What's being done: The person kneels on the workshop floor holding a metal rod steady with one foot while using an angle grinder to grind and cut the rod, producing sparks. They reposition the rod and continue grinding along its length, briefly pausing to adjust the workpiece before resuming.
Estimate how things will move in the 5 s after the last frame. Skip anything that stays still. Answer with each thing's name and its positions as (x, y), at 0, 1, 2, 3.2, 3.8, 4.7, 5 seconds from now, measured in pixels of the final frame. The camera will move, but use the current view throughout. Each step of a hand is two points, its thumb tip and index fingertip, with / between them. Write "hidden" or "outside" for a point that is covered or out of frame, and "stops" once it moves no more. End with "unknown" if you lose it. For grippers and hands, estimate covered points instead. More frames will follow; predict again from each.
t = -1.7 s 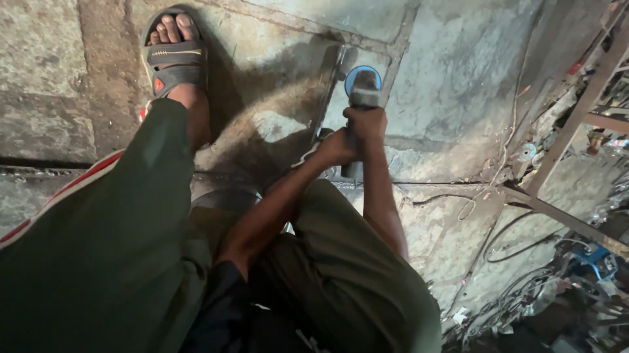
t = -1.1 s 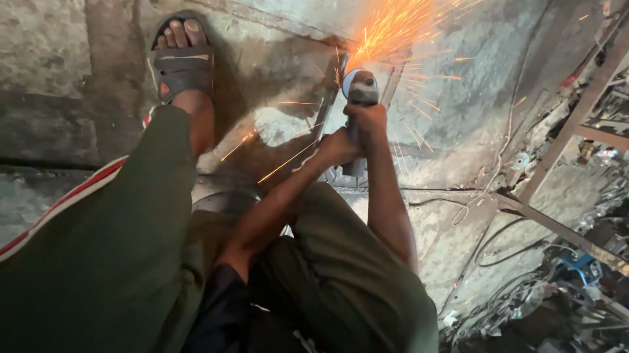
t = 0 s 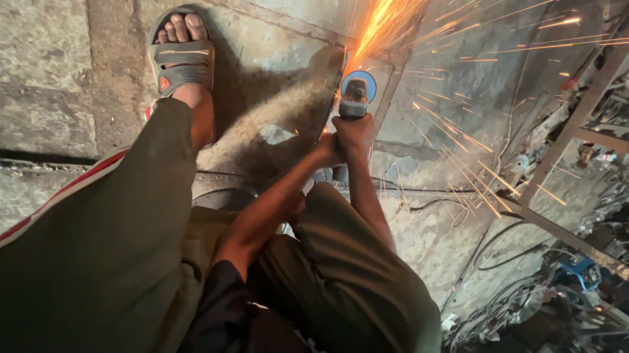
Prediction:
angle grinder with blue disc: (351, 120) (353, 117) (364, 114) (357, 137) (344, 145) (354, 154) (345, 152)
left hand: (355, 160)/(350, 146) (359, 162)/(350, 148) (378, 158)/(368, 146) (361, 184)/(343, 166) (355, 190)/(337, 172) (358, 198)/(342, 185) (346, 190)/(338, 173)
right hand: (337, 119)/(357, 119) (340, 115)/(350, 119) (350, 111)/(355, 115) (344, 137)/(346, 136) (333, 146)/(334, 144) (341, 152)/(343, 153) (332, 150)/(348, 147)

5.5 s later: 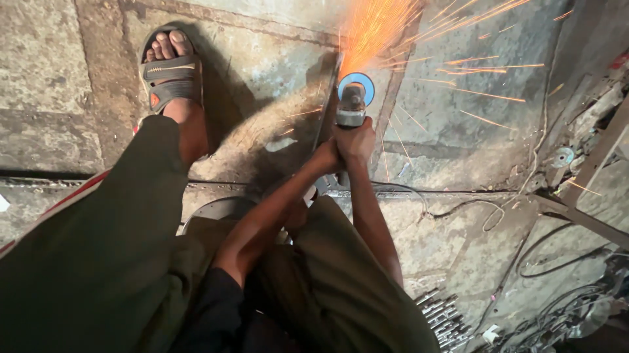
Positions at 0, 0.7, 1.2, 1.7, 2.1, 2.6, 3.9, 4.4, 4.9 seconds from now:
angle grinder with blue disc: (349, 126) (353, 119) (351, 118) (352, 116) (357, 118) (356, 118) (360, 120) (359, 119) (361, 124)
left hand: (356, 163)/(355, 149) (360, 159)/(356, 148) (366, 157)/(363, 141) (361, 161)/(361, 145) (359, 159)/(354, 146) (359, 161)/(354, 143) (369, 162)/(362, 145) (365, 162)/(354, 139) (364, 170)/(359, 152)
right hand: (332, 123)/(359, 122) (337, 120)/(363, 118) (337, 119)/(360, 115) (339, 115)/(362, 116) (342, 118)/(366, 115) (342, 117)/(367, 115) (347, 117)/(357, 121) (346, 116)/(356, 119) (346, 123)/(355, 127)

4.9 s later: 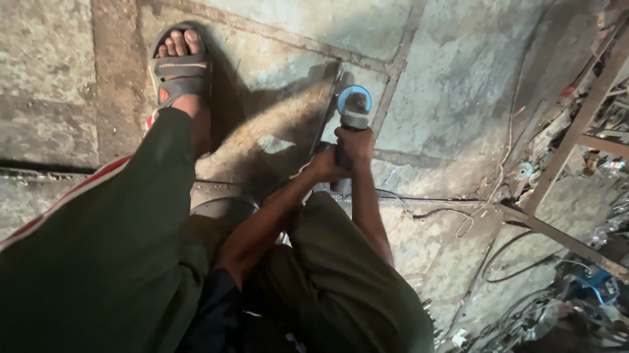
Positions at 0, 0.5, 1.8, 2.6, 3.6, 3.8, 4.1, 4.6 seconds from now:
angle grinder with blue disc: (351, 132) (347, 138) (388, 253) (386, 249) (354, 143) (347, 141) (348, 139) (354, 137)
metal rod with welded stub: (326, 116) (326, 116) (341, 113) (330, 112) (350, 124) stops
left hand: (353, 177)/(348, 159) (350, 180)/(344, 161) (319, 135)/(311, 131) (308, 134)/(301, 129) (349, 186)/(342, 170) (352, 179)/(345, 170) (358, 178)/(350, 155) (361, 175)/(357, 162)
right hand: (337, 130)/(345, 135) (334, 134)/(348, 135) (383, 243)/(391, 241) (380, 239)/(388, 236) (348, 144)/(359, 145) (337, 140)/(353, 141) (336, 135)/(358, 140) (342, 134)/(363, 135)

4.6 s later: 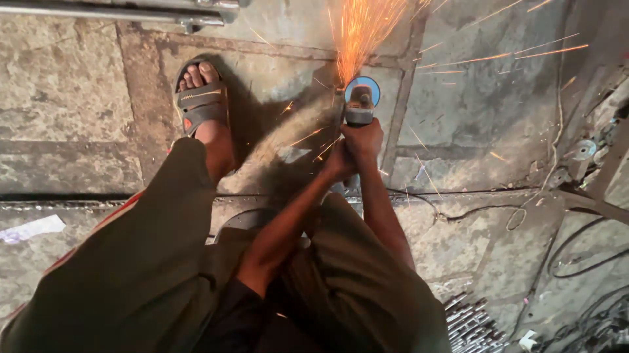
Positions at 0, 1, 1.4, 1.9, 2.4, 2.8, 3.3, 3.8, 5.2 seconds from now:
angle grinder with blue disc: (358, 126) (363, 118) (363, 116) (363, 115) (367, 118) (366, 120) (364, 118) (368, 115) (368, 122)
left hand: (370, 162)/(366, 150) (373, 153)/(371, 143) (374, 151)/(371, 142) (376, 154)/(372, 132) (377, 155)/(373, 131) (377, 155)/(372, 131) (378, 156)/(370, 131) (379, 154)/(372, 129) (384, 160)/(378, 144)
right hand: (343, 124)/(366, 123) (347, 115)/(363, 115) (347, 115)/(364, 113) (346, 114)/(370, 113) (347, 115)/(374, 116) (347, 116)/(375, 116) (347, 117)/(371, 114) (351, 116)/(376, 114) (350, 124)/(375, 119)

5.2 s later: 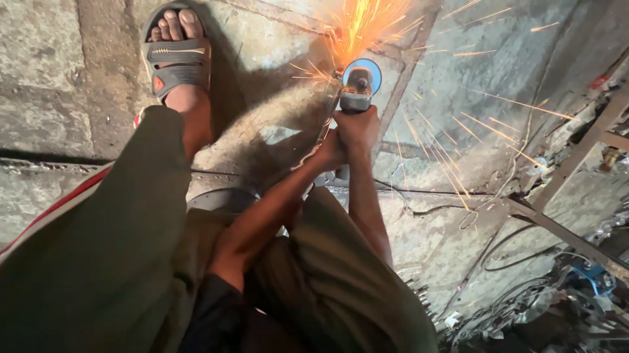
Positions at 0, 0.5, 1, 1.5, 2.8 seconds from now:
angle grinder with blue disc: (354, 112) (363, 96) (363, 94) (363, 96) (362, 113)
left hand: (363, 154)/(358, 135) (387, 130)/(377, 115) (382, 131)/(377, 116) (382, 135)/(375, 111) (369, 155)/(359, 151)
right hand: (337, 112)/(362, 110) (347, 100)/(369, 93) (344, 97)/(369, 90) (345, 99)/(370, 92) (347, 113)/(361, 114)

